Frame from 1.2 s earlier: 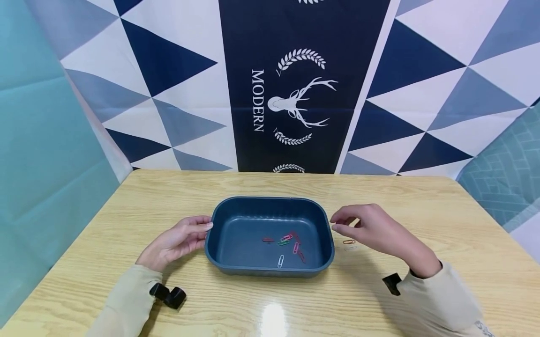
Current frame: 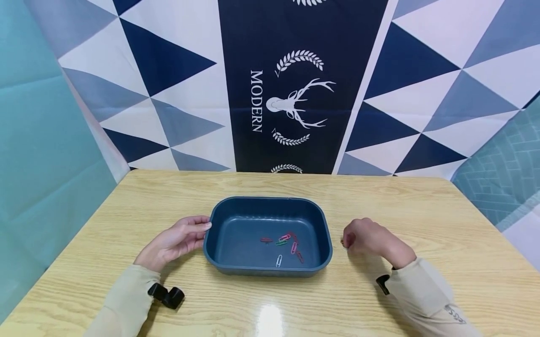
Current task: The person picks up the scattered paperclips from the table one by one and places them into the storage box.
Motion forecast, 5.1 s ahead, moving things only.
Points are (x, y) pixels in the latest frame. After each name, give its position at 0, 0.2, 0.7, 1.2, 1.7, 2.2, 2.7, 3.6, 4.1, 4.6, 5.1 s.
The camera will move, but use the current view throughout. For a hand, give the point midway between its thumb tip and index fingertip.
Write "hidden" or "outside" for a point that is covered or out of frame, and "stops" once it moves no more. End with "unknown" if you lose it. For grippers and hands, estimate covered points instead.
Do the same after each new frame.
white paperclip: hidden hidden (347, 248) (349, 245) (347, 236) (349, 232) (349, 225) (345, 216) (344, 213) (333, 215) (316, 222)
right hand: (360, 249) (361, 250) (361, 252) (360, 248) (359, 240) (361, 237) (359, 228) (354, 216) (353, 213) (342, 213) (323, 219)

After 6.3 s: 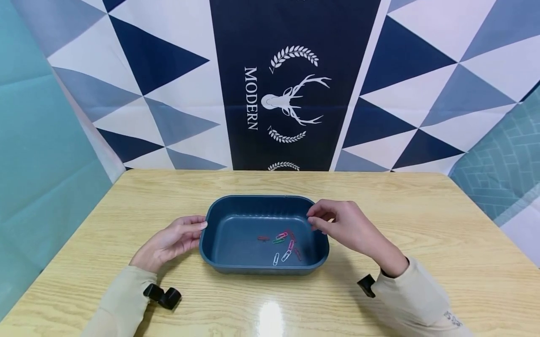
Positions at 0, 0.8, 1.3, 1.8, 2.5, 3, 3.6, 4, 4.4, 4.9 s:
red paperclip: (343, 239) (343, 239) (343, 239) (343, 239) (339, 238) (340, 236) (341, 234) (341, 230) (341, 222) (340, 218)
right hand: (318, 222) (329, 216) (339, 218) (350, 226) (351, 240) (354, 240) (349, 237) (351, 233) (349, 224) (348, 215)

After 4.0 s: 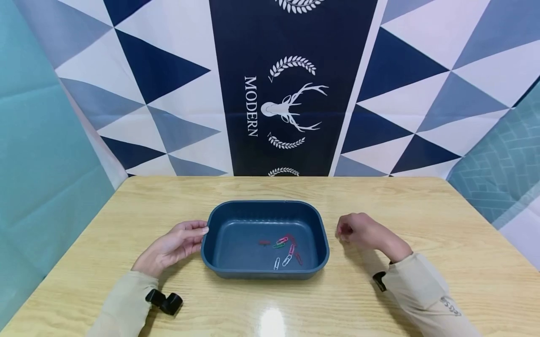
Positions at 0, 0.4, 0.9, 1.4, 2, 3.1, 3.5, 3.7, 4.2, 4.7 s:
red paperclip: (340, 234) (340, 225) (339, 221) (334, 216) (320, 215) (286, 215) (287, 220) (288, 220) (287, 238) (287, 238)
right hand: (350, 236) (348, 227) (347, 219) (342, 214) (327, 214) (294, 212) (292, 215) (293, 214) (293, 213) (300, 210)

